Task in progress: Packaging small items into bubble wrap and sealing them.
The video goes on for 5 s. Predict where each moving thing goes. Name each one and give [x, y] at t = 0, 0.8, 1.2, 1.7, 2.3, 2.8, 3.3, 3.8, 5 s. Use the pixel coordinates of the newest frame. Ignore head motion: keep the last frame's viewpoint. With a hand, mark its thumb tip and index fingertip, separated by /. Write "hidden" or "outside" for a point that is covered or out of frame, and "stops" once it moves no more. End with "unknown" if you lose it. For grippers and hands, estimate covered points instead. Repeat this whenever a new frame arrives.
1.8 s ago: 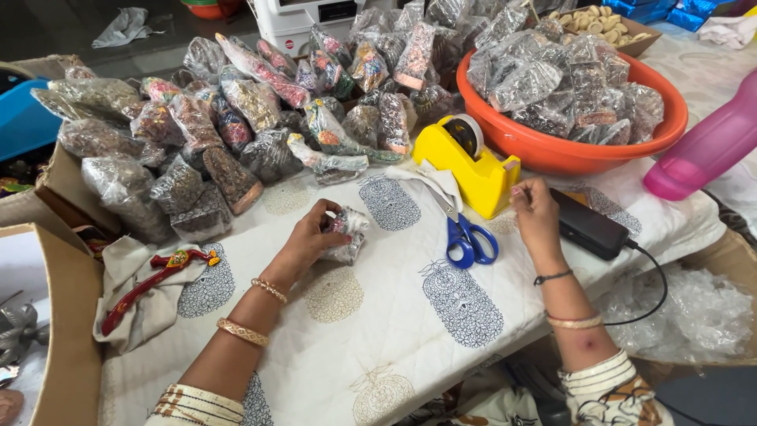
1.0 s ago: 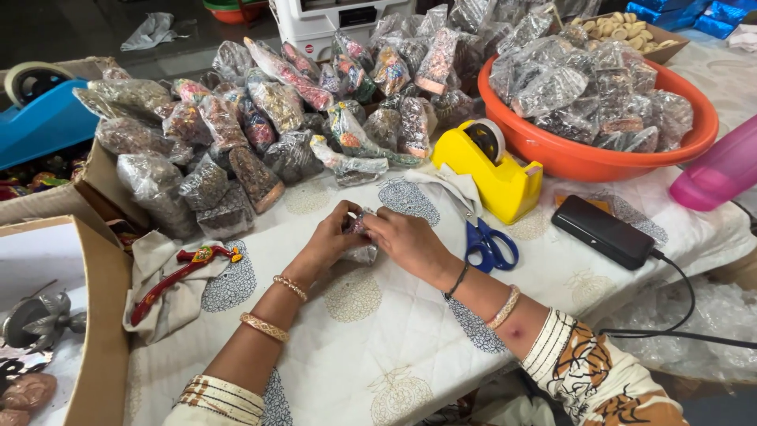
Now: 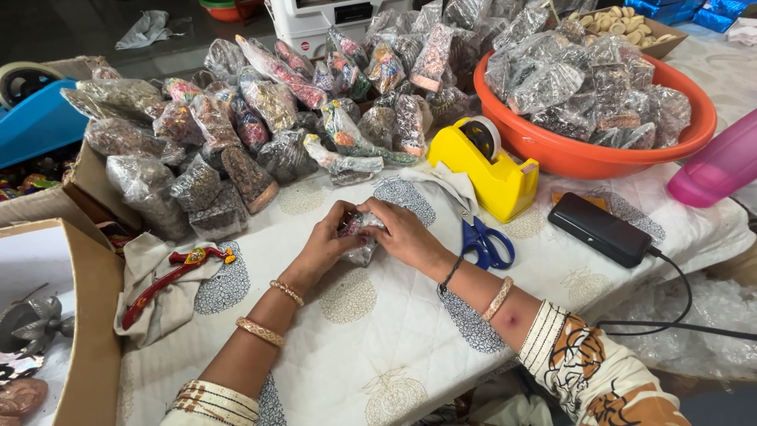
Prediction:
left hand: [365, 240]/[360, 214] [366, 243]/[360, 219] [367, 243]/[358, 221] [367, 245]/[355, 222] [368, 249]/[355, 225] [369, 249]/[354, 225] [369, 249]/[355, 225] [369, 247]/[354, 226] [358, 253]/[359, 230]
right hand: [363, 230]/[363, 208] [370, 231]/[362, 206] [442, 180]/[443, 166] [521, 158]/[528, 154] [520, 156]/[526, 155] [533, 177]/[541, 169] [531, 178]/[531, 178] [449, 219]/[450, 219] [363, 243]/[370, 235]

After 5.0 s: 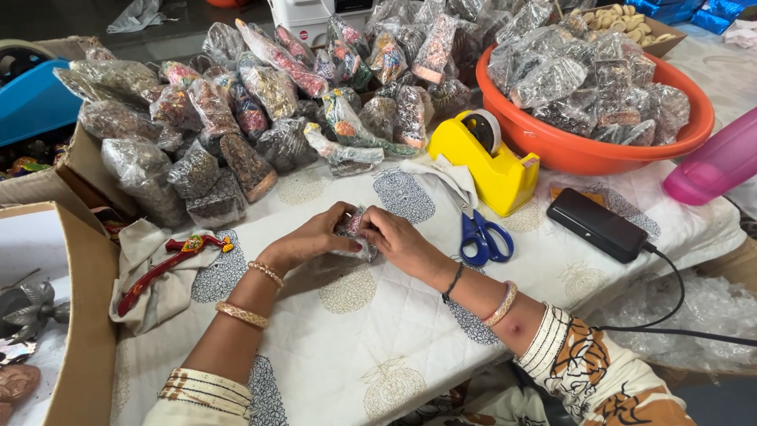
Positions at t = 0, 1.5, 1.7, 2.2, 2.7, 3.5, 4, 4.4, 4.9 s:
small colorful figurine in bubble wrap: [356, 233] [357, 234] [356, 234] [358, 232] [376, 196] [370, 207] [371, 204] [370, 208] [364, 203]
left hand: [357, 244]/[357, 221] [357, 241]/[358, 220] [357, 240]/[357, 221] [353, 222]/[354, 215] [364, 218]/[362, 199] [367, 219]/[366, 208] [367, 220]/[363, 200] [369, 222]/[357, 193] [356, 213]/[345, 189]
right hand: [361, 233]/[368, 226] [362, 239]/[369, 221] [362, 237]/[369, 222] [361, 257]/[361, 216] [389, 197]/[386, 185] [381, 208]/[374, 192] [383, 208]/[376, 188] [382, 208]/[373, 188] [395, 191]/[391, 191]

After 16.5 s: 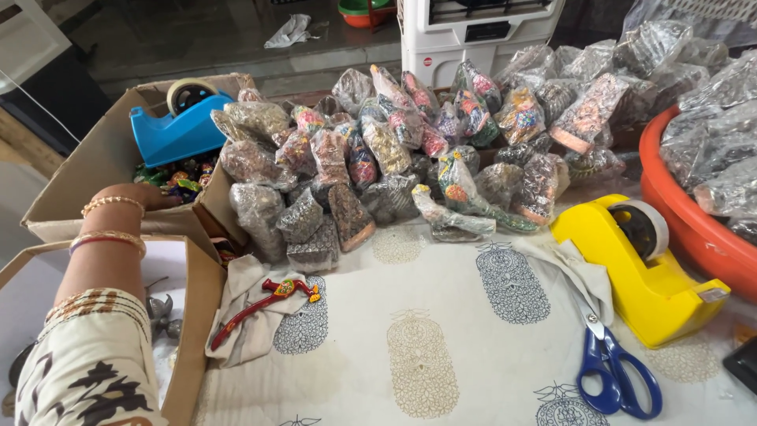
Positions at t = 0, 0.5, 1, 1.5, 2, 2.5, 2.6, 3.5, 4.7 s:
small red painted elephant figurine: hidden hidden [328, 111] [449, 258] [377, 265] [372, 263] [372, 262] [378, 263] [383, 273]
left hand: [183, 201]/[150, 194] [169, 201]/[152, 175] [341, 126]/[339, 94] [450, 273]/[454, 242] [372, 259]/[377, 245] [363, 256]/[368, 245] [363, 256]/[368, 245] [370, 260]/[373, 249] outside

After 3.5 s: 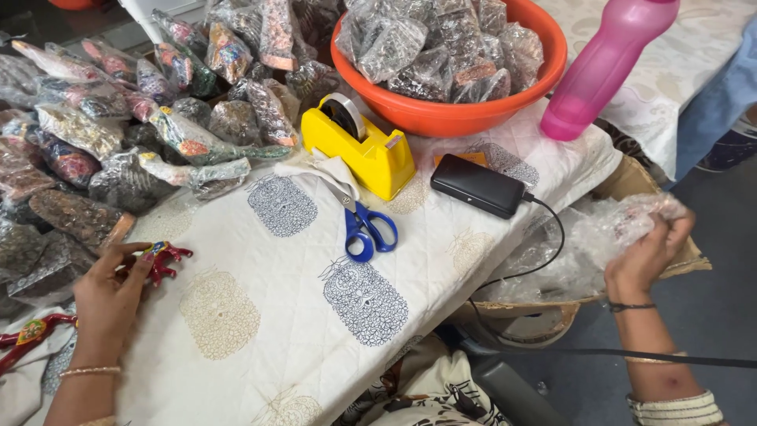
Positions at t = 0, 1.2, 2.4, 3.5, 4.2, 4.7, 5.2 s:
clear bubble wrap sheet: [627, 225] [489, 211] [460, 144] [292, 286] [299, 294] [292, 277] [292, 267]
left hand: [150, 260]/[150, 249] [460, 193]/[456, 177] [403, 101]/[401, 115] [265, 236]/[260, 226] [287, 280]/[278, 267] [295, 294]/[281, 239] [299, 305]/[287, 223]
right hand: [653, 218]/[661, 212] [489, 231]/[491, 171] [621, 175]/[614, 174] [567, 282]/[560, 276] [544, 283]/[540, 283] [600, 245]/[590, 259] [426, 395]/[435, 377]

